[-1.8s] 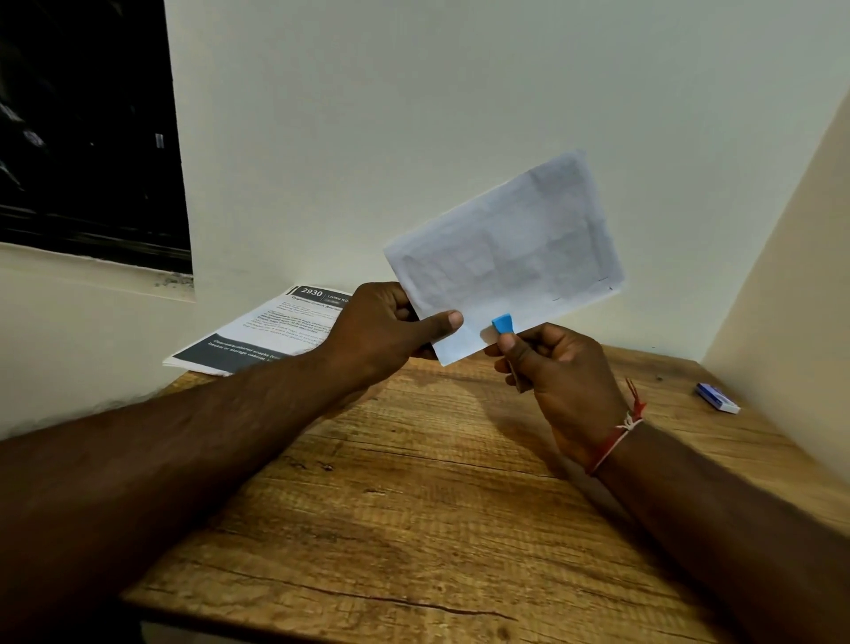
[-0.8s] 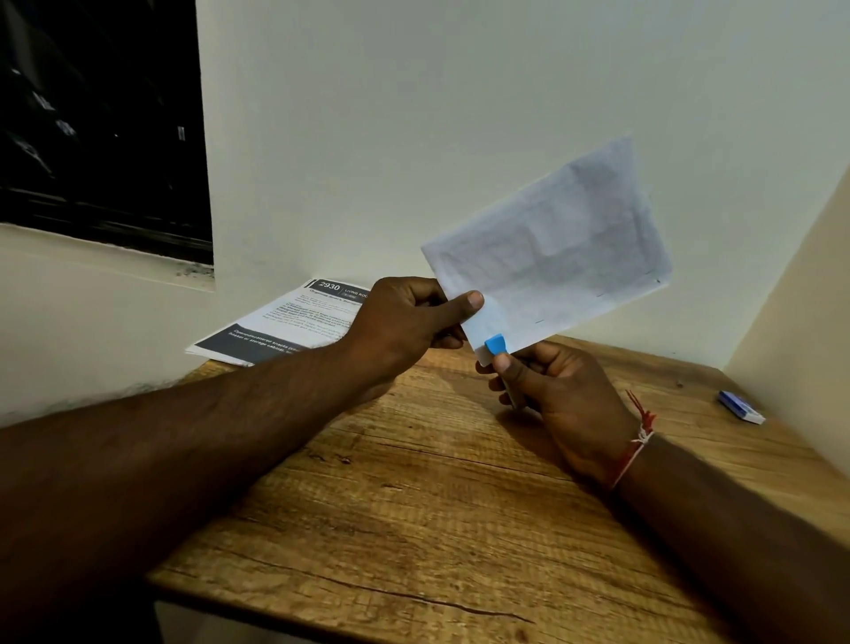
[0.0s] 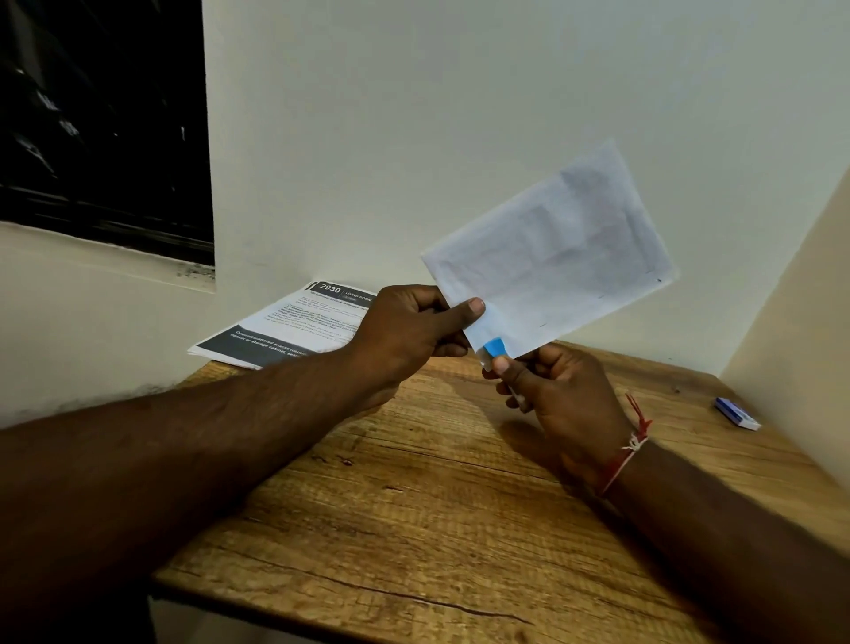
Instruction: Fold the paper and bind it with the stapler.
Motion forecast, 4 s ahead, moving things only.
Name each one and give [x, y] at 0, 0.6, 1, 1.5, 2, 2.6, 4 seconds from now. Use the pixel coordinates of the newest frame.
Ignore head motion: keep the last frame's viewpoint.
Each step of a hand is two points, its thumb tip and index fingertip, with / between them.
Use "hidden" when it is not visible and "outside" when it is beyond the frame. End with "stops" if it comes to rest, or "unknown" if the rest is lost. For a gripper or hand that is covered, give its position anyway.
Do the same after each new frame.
folded white paper: [551, 255] [532, 255] [557, 295] [546, 283] [531, 279] [487, 282] [527, 300]
small blue and silver stapler: [506, 369] [502, 402] [506, 409] stops
left hand: [471, 304]/[470, 315] [455, 296]/[456, 295] [477, 327]/[436, 254] [514, 362]/[491, 338] [501, 336]/[496, 327] [490, 334]/[492, 330] [489, 345]/[491, 351]
right hand: [498, 357]/[498, 360] [483, 396]/[489, 374] [531, 341]/[523, 339] [541, 322]/[485, 359] [513, 349]/[483, 347] [517, 347]/[493, 333] [503, 368]/[519, 334]

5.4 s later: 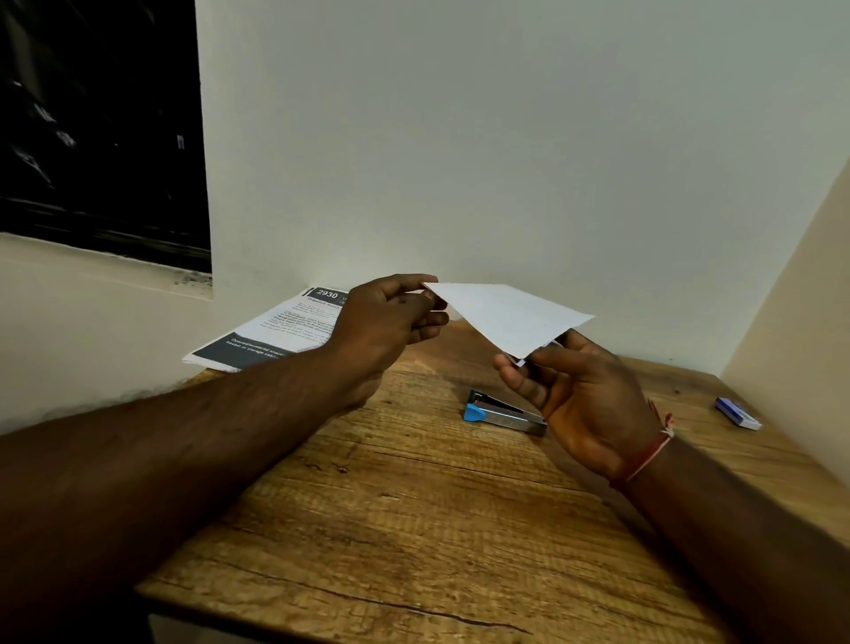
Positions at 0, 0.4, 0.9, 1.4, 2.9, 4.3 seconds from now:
folded white paper: [513, 315] [516, 319] [514, 322] [526, 306] [511, 344] [483, 343]
left hand: [427, 300]/[434, 285] [429, 298]/[449, 281] [431, 282]/[444, 280] [436, 294]/[443, 280] [424, 318]/[450, 289] [418, 311]/[428, 294]
right hand: [528, 353]/[519, 322] [528, 359]/[528, 340] [527, 363]/[526, 344] [525, 368]/[517, 346] [580, 325]/[585, 302] [551, 341]/[554, 306]

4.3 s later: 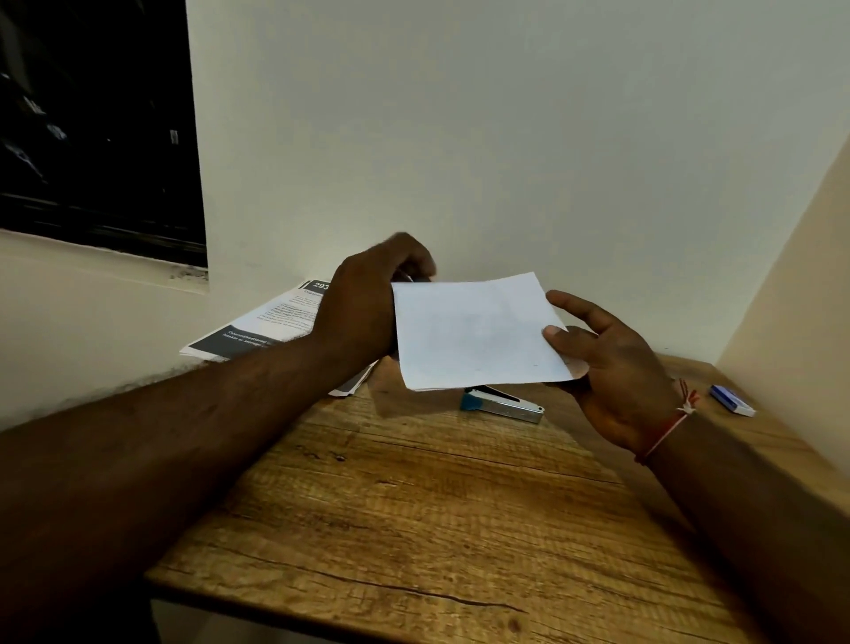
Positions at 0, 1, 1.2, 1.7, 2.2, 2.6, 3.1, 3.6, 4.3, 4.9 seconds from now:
folded white paper: [481, 332] [478, 326] [477, 329] [477, 321] [508, 316] [500, 306] [490, 311] [500, 317] [491, 309] [502, 310]
left hand: [415, 300]/[425, 283] [418, 249]/[476, 294] [423, 256]/[472, 296] [399, 227]/[462, 285] [444, 304]/[453, 293] [410, 243]/[452, 277] [421, 236]/[438, 274] [452, 293]/[452, 288] [458, 300]/[431, 294] [436, 323]/[455, 282]
right hand: [550, 330]/[552, 294] [552, 319]/[536, 302] [585, 303]/[560, 297] [562, 312]/[542, 318] [601, 290]/[566, 301] [657, 274]/[543, 295] [561, 342]/[548, 306] [577, 309]/[560, 311] [573, 315]/[568, 298] [594, 335]/[576, 297]

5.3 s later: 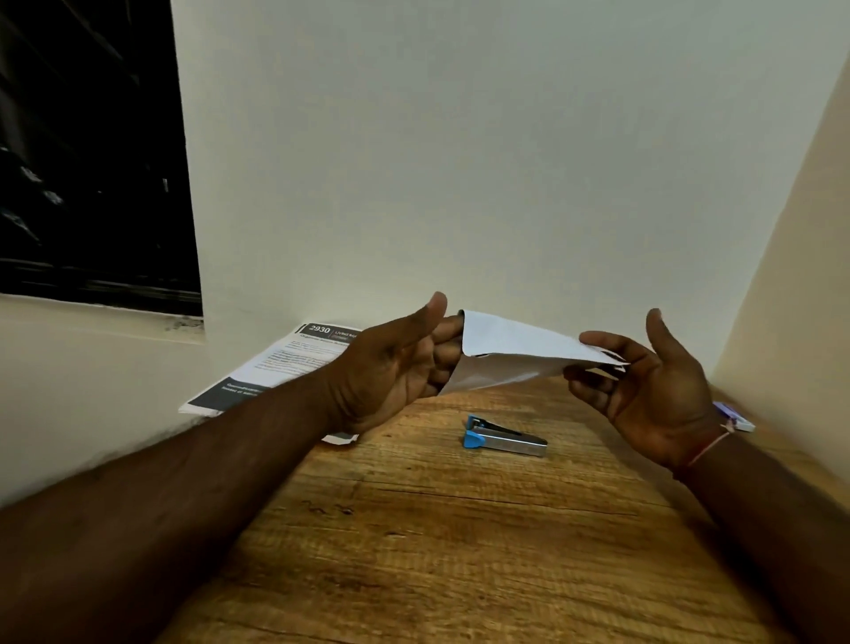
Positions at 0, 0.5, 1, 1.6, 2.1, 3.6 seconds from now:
folded white paper: [529, 351] [464, 343] [452, 344] [488, 344] [483, 389] [418, 392]
small blue and silver stapler: [505, 438] [505, 438] [505, 438] [505, 438] [505, 438] [691, 401]
left hand: [459, 304]/[492, 334] [350, 269]/[415, 308] [348, 271]/[405, 307] [432, 328]/[431, 329] [433, 341]/[429, 339] [463, 429]/[458, 376]
right hand: [647, 311]/[579, 341] [622, 297]/[521, 341] unknown

